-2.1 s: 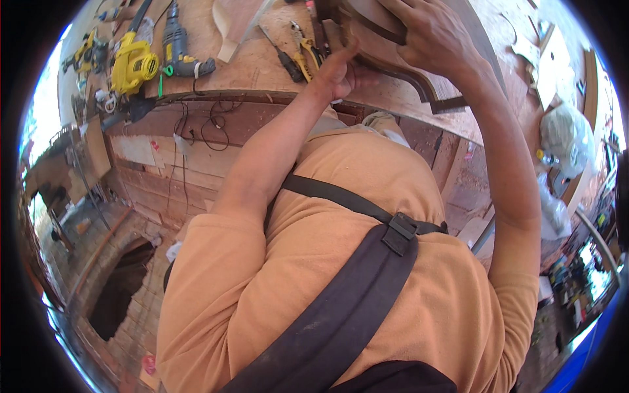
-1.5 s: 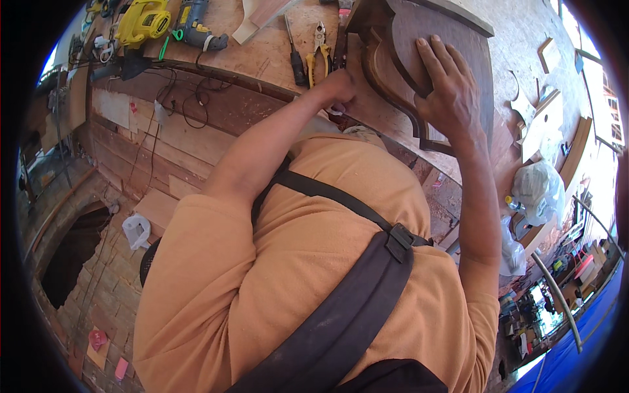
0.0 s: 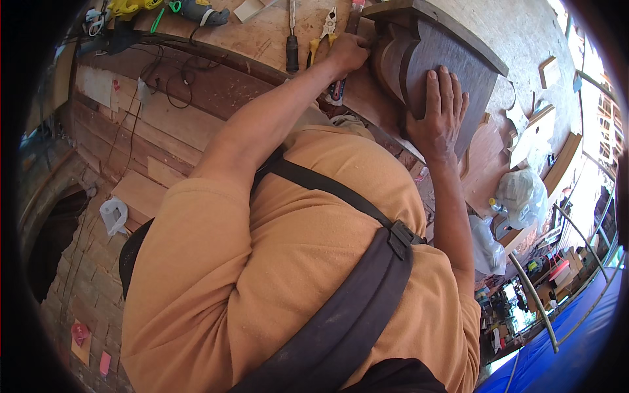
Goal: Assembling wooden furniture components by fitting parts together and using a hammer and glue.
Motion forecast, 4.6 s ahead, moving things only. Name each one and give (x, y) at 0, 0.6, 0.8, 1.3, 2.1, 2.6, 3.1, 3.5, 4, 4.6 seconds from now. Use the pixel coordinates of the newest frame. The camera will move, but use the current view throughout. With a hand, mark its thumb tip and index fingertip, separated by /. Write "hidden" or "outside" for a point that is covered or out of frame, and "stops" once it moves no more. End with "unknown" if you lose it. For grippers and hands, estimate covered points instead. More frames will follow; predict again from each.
dark wooden shelf unit with curved sides: (439, 71) (437, 65) (438, 65) (438, 67) (432, 81) (430, 80) (421, 81) (412, 70) (406, 59) (402, 59)
curved plywood panel: (390, 64) (386, 59) (386, 59) (386, 59) (391, 82) (396, 99) (397, 105) (398, 111) hidden hidden
left hand: (371, 51)/(371, 45) (365, 42)/(367, 39) (356, 47)/(354, 44) (351, 66)/(343, 40) (366, 49)/(363, 40) (374, 49)/(375, 41) (378, 62)/(378, 56) (372, 60)/(379, 57) (379, 57)/(383, 56) (375, 53)/(375, 51)
right hand: (417, 106)/(429, 71) (409, 96)/(427, 58) (406, 95)/(428, 58) (403, 100)/(428, 61) (439, 103)/(472, 88) (429, 120)/(477, 113) (437, 124)/(436, 117) (433, 110)/(428, 105) (427, 114)/(422, 108) (426, 119)/(422, 112)

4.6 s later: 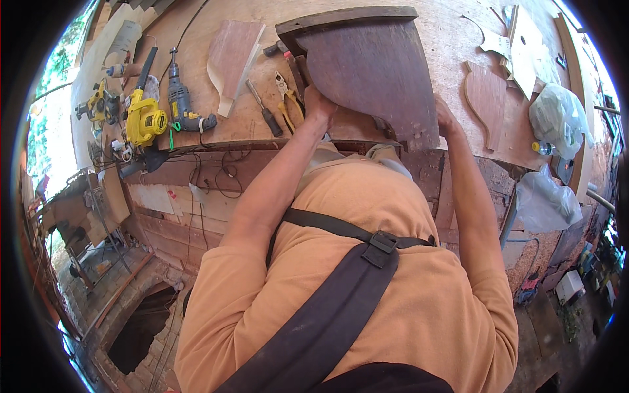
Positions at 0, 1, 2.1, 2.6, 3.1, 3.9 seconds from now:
dark wooden shelf unit with curved sides: (366, 71) (376, 82) (366, 69) (364, 74) stops
curved plywood panel: hidden (375, 118) (339, 94) (260, 99) (290, 55) (415, 40)
left hand: (334, 82)/(335, 80) (343, 79)/(343, 80) (328, 84)/(329, 84) (240, 115)/(239, 98) (253, 78)/(257, 56) (405, 66)/(393, 25)
right hand: (415, 108)/(409, 105) (420, 97)/(415, 93) (426, 88)/(422, 85) (450, 71)/(455, 58) (348, 76)/(353, 42) (407, 65)/(391, 71)

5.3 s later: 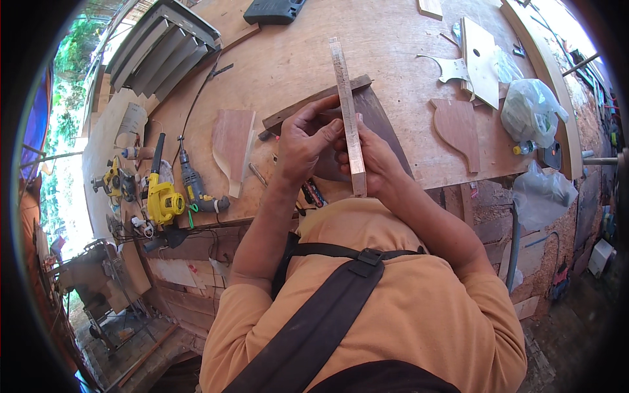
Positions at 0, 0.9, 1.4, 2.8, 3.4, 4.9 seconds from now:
curved plywood panel: (348, 118) (345, 125) (350, 115) (333, 134) (314, 151) (328, 141)
left hand: (341, 121)/(340, 98) (312, 114)/(325, 107) (309, 124)/(318, 110) (300, 157)/(299, 142) (265, 163)/(274, 147) (293, 149)/(297, 134)
right hand: (359, 110)/(341, 130) (369, 123)/(351, 137) (386, 119)/(372, 116) (370, 129)/(363, 116) (348, 133)/(339, 133) (358, 130)/(347, 138)

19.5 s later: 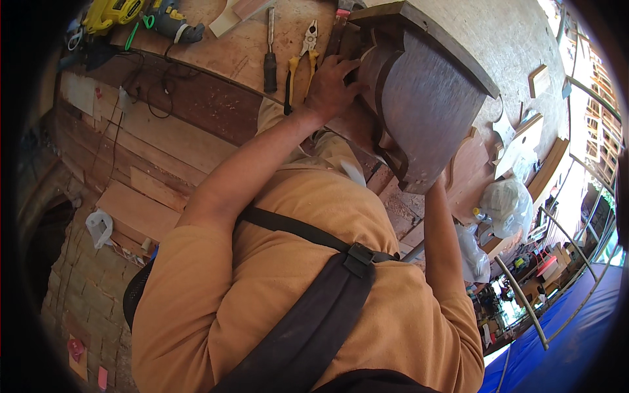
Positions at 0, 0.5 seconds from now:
dark wooden shelf unit with curved sides: (428, 96) (419, 107)

